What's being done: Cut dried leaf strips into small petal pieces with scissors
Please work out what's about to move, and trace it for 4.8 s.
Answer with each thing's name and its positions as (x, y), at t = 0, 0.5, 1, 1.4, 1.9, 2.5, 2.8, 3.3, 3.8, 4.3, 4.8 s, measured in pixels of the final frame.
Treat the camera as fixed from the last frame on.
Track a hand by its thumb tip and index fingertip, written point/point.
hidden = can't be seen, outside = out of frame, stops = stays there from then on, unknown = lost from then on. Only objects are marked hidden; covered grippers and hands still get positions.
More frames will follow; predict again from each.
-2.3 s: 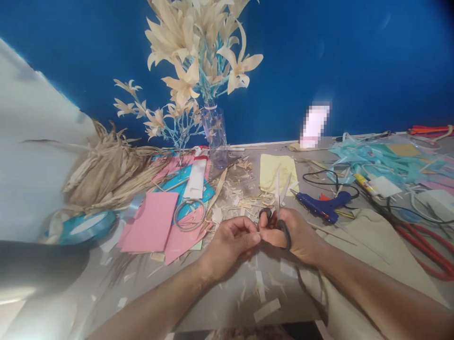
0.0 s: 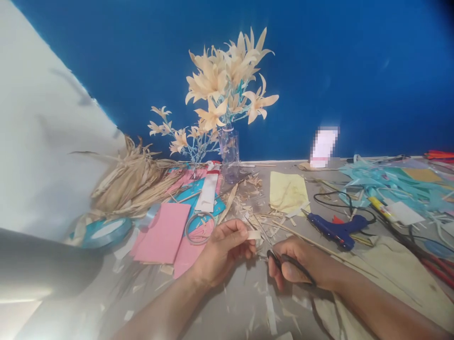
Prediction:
black-handled scissors: (272, 250) (271, 254) (272, 256) (271, 255) (271, 251) (260, 247) (261, 245) (261, 246) stops
small dried leaf piece: (254, 235) (253, 238) (252, 238) (252, 239) (252, 233) (248, 222) (251, 226) stops
right hand: (285, 272)/(277, 283) (282, 276)/(285, 292) (279, 286)/(286, 294) (276, 284)/(283, 293) (269, 278)/(279, 285) (265, 265)/(263, 282) (261, 264)/(264, 280) (263, 268)/(264, 282) (260, 272)/(267, 284) (257, 273)/(269, 285) (261, 272)/(270, 289)

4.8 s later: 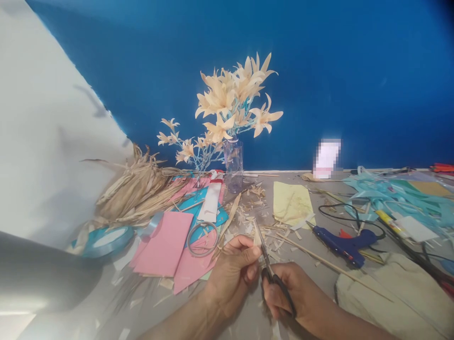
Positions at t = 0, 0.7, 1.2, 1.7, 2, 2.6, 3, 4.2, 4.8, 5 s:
black-handled scissors: (267, 263) (268, 266) (267, 267) (269, 268) (268, 267) (269, 268) (269, 267) (290, 243) (293, 244) (284, 255)
small dried leaf piece: (257, 240) (256, 244) (256, 246) (257, 248) (259, 250) (260, 250) (259, 250) (264, 256) (274, 264) (272, 267)
left hand: (261, 248)/(251, 255) (257, 244)/(251, 247) (257, 245)/(251, 253) (258, 246)/(252, 254) (259, 247)/(253, 256) (261, 249)/(254, 256) (261, 250)/(253, 257) (264, 252)/(258, 256) (275, 264)/(267, 264) (277, 268)/(270, 269)
right hand: (268, 290)/(276, 309) (260, 298)/(277, 308) (273, 293)/(282, 316) (274, 293)/(280, 313) (275, 291)/(278, 311) (274, 292)/(279, 311) (273, 291)/(276, 312) (270, 265)/(278, 271) (275, 268)/(279, 263) (274, 275)/(277, 268)

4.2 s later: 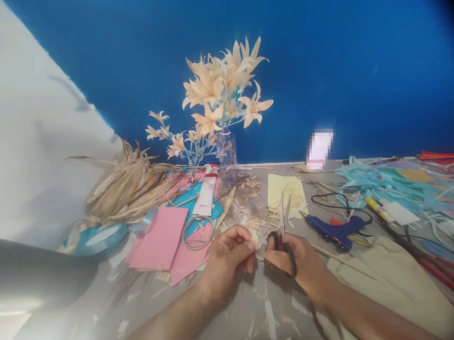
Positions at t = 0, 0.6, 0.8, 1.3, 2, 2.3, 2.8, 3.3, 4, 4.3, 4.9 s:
black-handled scissors: (282, 232) (284, 233) (277, 244) (279, 242) (261, 257) (265, 250) (284, 229) (287, 228) (260, 254) (261, 254) (265, 262)
small dried leaf piece: (257, 246) (267, 253) (265, 255) (265, 256) (246, 235) (247, 232) (265, 253) (267, 254) (247, 230) (248, 230) (244, 236)
left hand: (256, 242)/(250, 246) (267, 253)/(260, 253) (269, 256)/(262, 257) (267, 252)/(262, 255) (245, 229)/(240, 235) (247, 229)/(240, 234) (266, 253)/(261, 254) (270, 258)/(262, 258) (251, 234)/(248, 241) (251, 234)/(247, 241) (243, 236)/(236, 237)
right hand: (263, 253)/(271, 258) (268, 256)/(272, 252) (266, 263)/(270, 256) (266, 265)/(270, 257) (257, 283)/(275, 299) (255, 271)/(271, 283) (270, 257)/(272, 252) (271, 251)/(273, 247) (258, 272)/(271, 294) (258, 272)/(276, 297) (272, 283)/(284, 304)

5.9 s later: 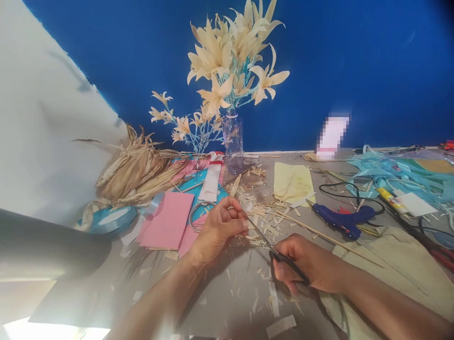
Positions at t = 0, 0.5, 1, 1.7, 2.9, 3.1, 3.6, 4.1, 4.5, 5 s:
black-handled scissors: (271, 246) (270, 245) (290, 219) (300, 216) (297, 200) (300, 198) (261, 241) (313, 183) (290, 200) (290, 199)
small dried leaf piece: (249, 226) (248, 224) (258, 228) (274, 241) hidden hidden hidden hidden hidden hidden
left hand: (251, 225)/(240, 213) (250, 221)/(239, 212) (259, 226)/(250, 216) (273, 235)/(266, 241) (256, 166)/(257, 170) (249, 171)/(254, 175) (287, 239)/(287, 229) (250, 207)/(253, 206) (254, 217)/(250, 220) (268, 220)/(265, 229)
right hand: (275, 269)/(288, 287) (275, 270)/(289, 287) (270, 247)/(275, 242) (285, 240)/(287, 235) (283, 223)/(287, 224) (286, 221)/(289, 223) (277, 261)/(269, 261) (304, 199)/(298, 193) (288, 211)/(284, 208) (289, 207)/(285, 212)

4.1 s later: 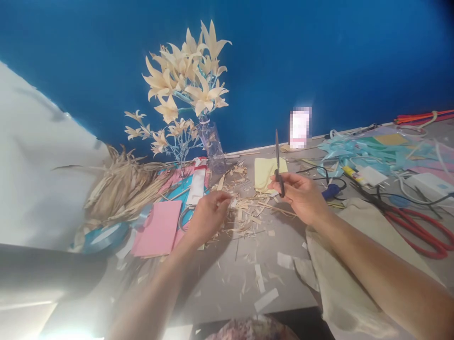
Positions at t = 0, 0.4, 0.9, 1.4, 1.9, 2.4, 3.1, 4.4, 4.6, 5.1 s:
black-handled scissors: (278, 173) (263, 190) (262, 190) (263, 189) (262, 196) (264, 194) (269, 186) (251, 214) (251, 208) (259, 230)
wide dried leaf strip: hidden hidden hidden hidden (251, 218) (249, 215) (255, 214) (242, 201) (240, 199) (256, 209)
left hand: (231, 203)/(235, 202) (238, 212)/(236, 215) (249, 213)/(249, 221) (234, 205)/(237, 210) (253, 214)/(247, 223) (246, 203)/(249, 222) (256, 221)/(249, 225) (248, 209)/(250, 209) (243, 206)/(243, 212) (257, 217)/(255, 227)
right hand: (271, 188)/(269, 184) (260, 200)/(260, 199) (260, 197)/(261, 202) (262, 196)/(263, 203) (259, 212)/(260, 206) (258, 214)/(260, 206) (261, 205)/(262, 202) (255, 224)/(254, 218) (259, 222)/(261, 220) (261, 214)/(261, 217)

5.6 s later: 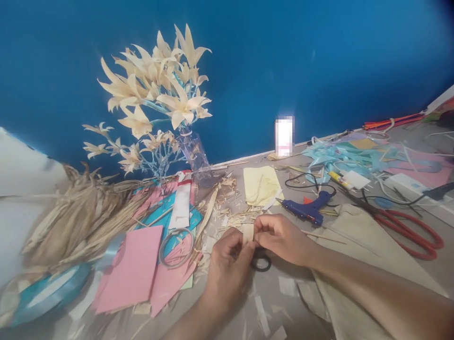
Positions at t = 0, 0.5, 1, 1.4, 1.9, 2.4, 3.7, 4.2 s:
wide dried leaf strip: (248, 234) (252, 235) (248, 232) (252, 237) (247, 232) (246, 230) (248, 233) (254, 250)
left hand: (252, 242)/(251, 260) (249, 246)/(250, 264) (250, 243)/(245, 257) (250, 246)/(252, 261) (253, 243)/(251, 256) (256, 247)/(256, 261) (252, 239)/(250, 252) (258, 255)/(256, 265)
right hand: (261, 241)/(258, 243) (262, 243)/(257, 248) (257, 243)/(257, 246) (263, 244)/(258, 248) (262, 238)/(263, 241) (259, 234)/(256, 238) (259, 241)/(258, 250) (269, 255)/(259, 267)

